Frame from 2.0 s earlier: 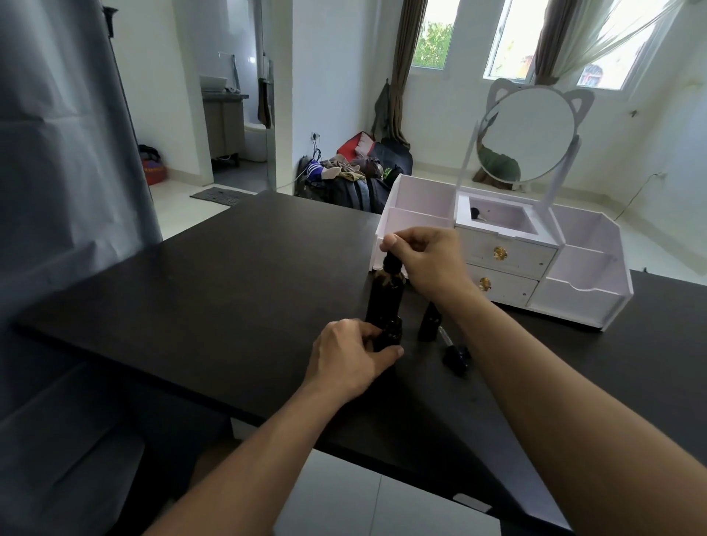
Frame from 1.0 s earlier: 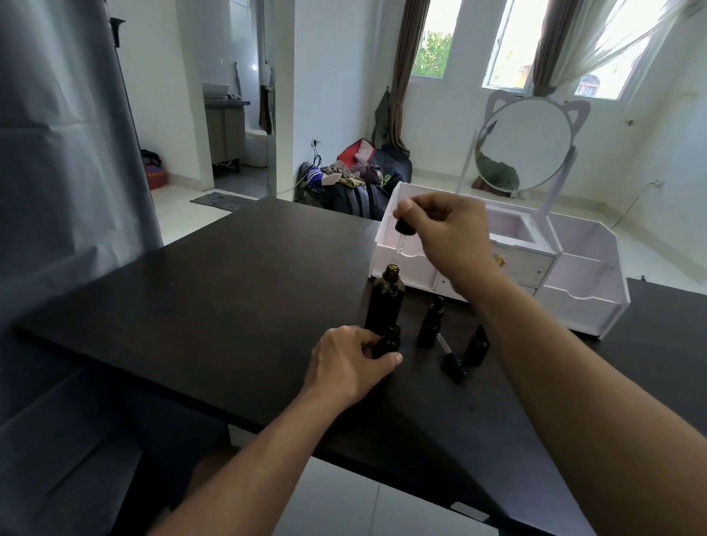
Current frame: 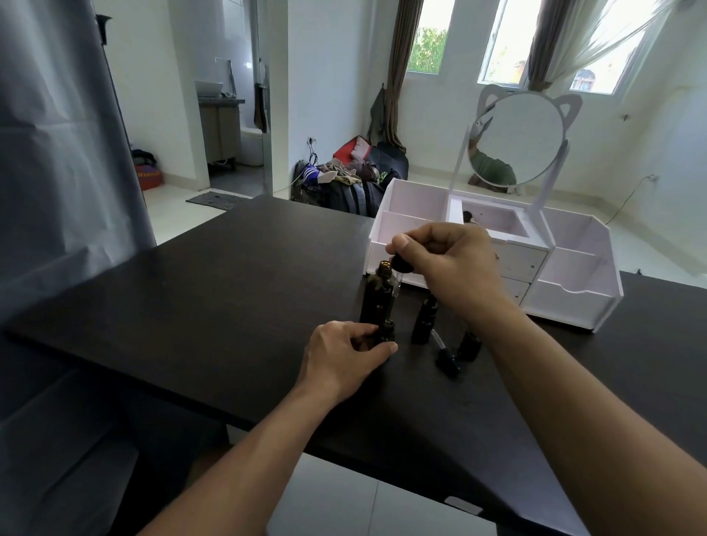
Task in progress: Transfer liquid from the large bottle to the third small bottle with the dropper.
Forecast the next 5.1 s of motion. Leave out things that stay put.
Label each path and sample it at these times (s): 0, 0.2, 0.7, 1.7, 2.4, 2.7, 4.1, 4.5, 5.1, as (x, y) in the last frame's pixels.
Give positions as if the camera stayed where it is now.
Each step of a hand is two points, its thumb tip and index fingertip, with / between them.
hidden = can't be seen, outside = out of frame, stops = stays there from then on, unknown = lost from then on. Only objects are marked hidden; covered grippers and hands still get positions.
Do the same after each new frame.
glass dropper with black cap: (402, 264) (403, 264) (424, 198) (385, 268) (386, 269) (402, 224) (404, 265) (403, 265) (417, 198)
right hand: (395, 238)/(393, 246) (397, 237)/(395, 249) (424, 165)/(418, 171) (383, 242)/(373, 249) (380, 244)/(373, 250) (401, 199)/(394, 205) (397, 240)/(393, 248) (396, 240)/(392, 248) (416, 167)/(412, 171)

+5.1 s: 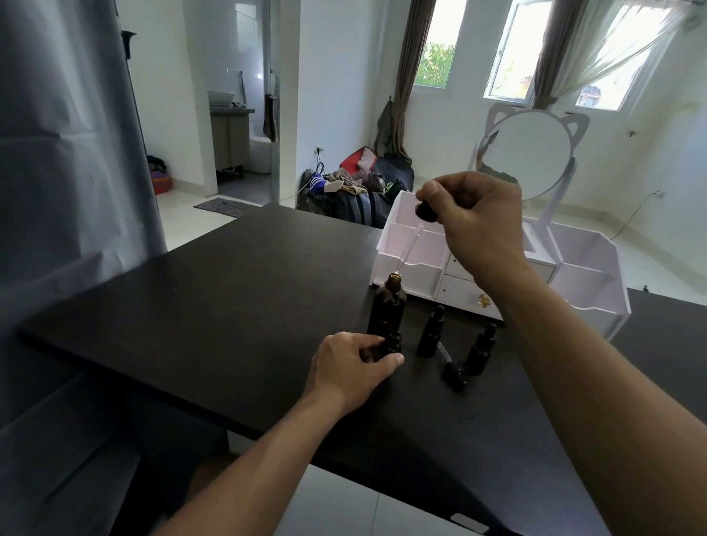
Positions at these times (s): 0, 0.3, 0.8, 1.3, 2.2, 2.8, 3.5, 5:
glass dropper with black cap: (426, 213) (405, 254) (394, 281) (393, 282) (431, 224) (411, 273) (411, 277) (393, 282)
right hand: (426, 184)/(422, 187) (405, 231)/(394, 234) (396, 256)/(382, 263) (392, 257)/(379, 265) (424, 192)/(427, 201) (398, 245)/(407, 257) (398, 248)/(406, 260) (388, 255)/(381, 261)

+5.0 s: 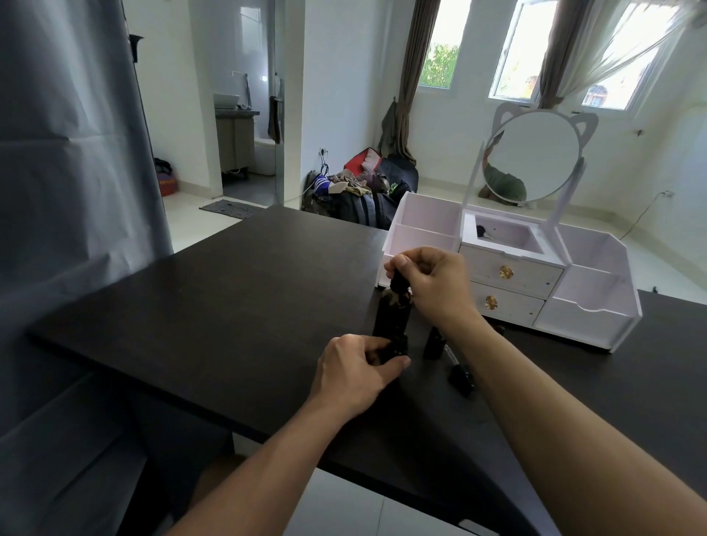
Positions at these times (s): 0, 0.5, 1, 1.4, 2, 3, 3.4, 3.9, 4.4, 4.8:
glass dropper with black cap: (400, 284) (399, 285) (434, 215) (429, 249) (417, 279) (438, 227) (428, 217) (413, 244) (399, 285) (399, 284)
right hand: (394, 257)/(388, 262) (391, 261)/(391, 262) (426, 184)/(433, 192) (414, 218)/(429, 228) (400, 247)/(417, 262) (429, 196)/(435, 202) (420, 187)/(426, 191) (406, 218)/(407, 221) (387, 257)/(388, 259) (392, 254)/(389, 263)

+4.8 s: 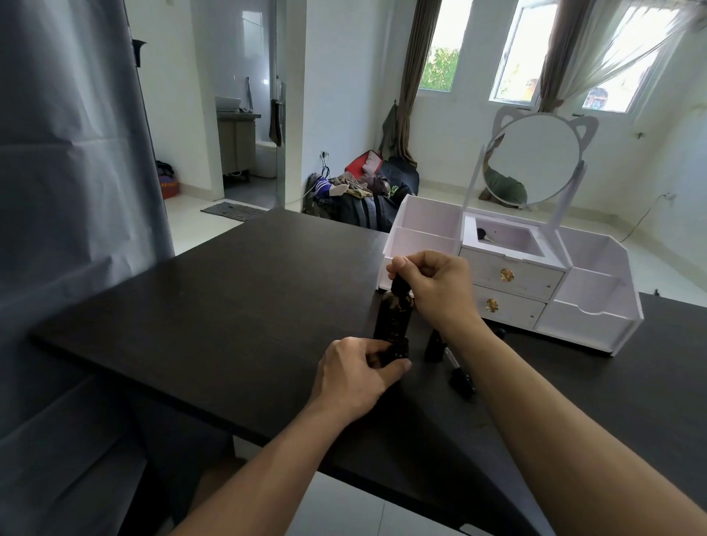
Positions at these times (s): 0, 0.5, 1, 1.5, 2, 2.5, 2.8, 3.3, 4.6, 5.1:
glass dropper with black cap: (400, 287) (400, 288) (414, 256) (433, 237) (417, 284) (419, 282) (431, 257) (418, 242) (403, 273) (427, 225)
right hand: (393, 257)/(390, 266) (390, 263)/(390, 265) (410, 230)/(408, 235) (430, 207)/(426, 212) (408, 257)/(408, 264) (410, 254)/(408, 263) (428, 227)/(423, 234) (415, 216)/(411, 218) (399, 251)/(395, 254) (428, 196)/(422, 199)

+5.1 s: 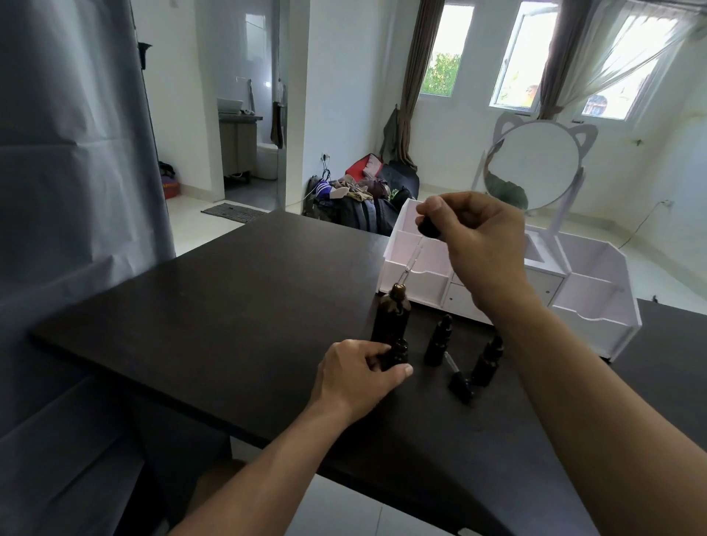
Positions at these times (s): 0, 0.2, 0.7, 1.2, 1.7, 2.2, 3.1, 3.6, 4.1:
glass dropper with black cap: (429, 229) (428, 235) (418, 283) (417, 292) (421, 287) (430, 227) (399, 291) stops
left hand: (412, 362)/(398, 354) (412, 362)/(402, 358) (407, 357)/(391, 337) (406, 357)/(385, 336) (407, 356)/(388, 336) (407, 357)/(395, 341) stops
right hand: (430, 200)/(424, 203) (428, 203)/(422, 207) (409, 256)/(408, 261) (409, 265)/(411, 276) (413, 260)/(412, 267) (428, 196)/(427, 200) (396, 265)/(387, 271) (390, 266)/(391, 273) (390, 266)/(391, 271)

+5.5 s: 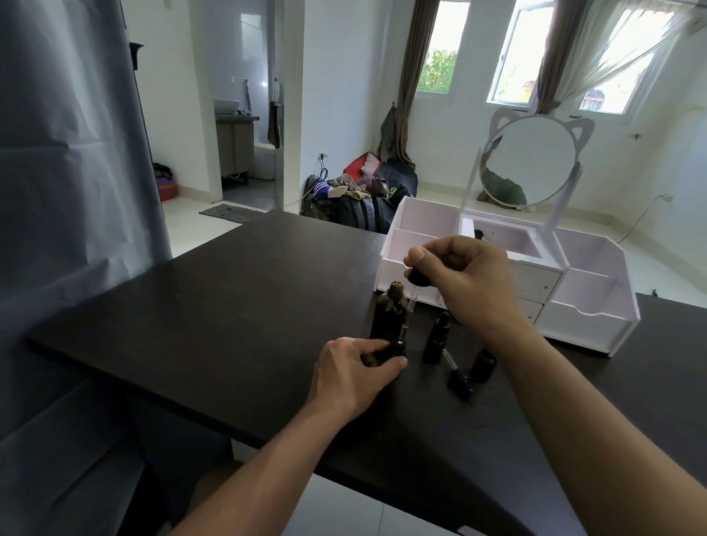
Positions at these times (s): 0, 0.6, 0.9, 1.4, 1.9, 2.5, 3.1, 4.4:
glass dropper with black cap: (419, 277) (415, 289) (416, 293) (437, 238) (430, 223) (397, 289) (396, 291) (425, 227)
right hand: (410, 251)/(411, 255) (410, 264)/(406, 272) (409, 268)/(407, 276) (438, 208)/(434, 214) (431, 192)/(429, 196) (392, 260)/(386, 264) (389, 266)/(386, 271) (428, 197)/(422, 204)

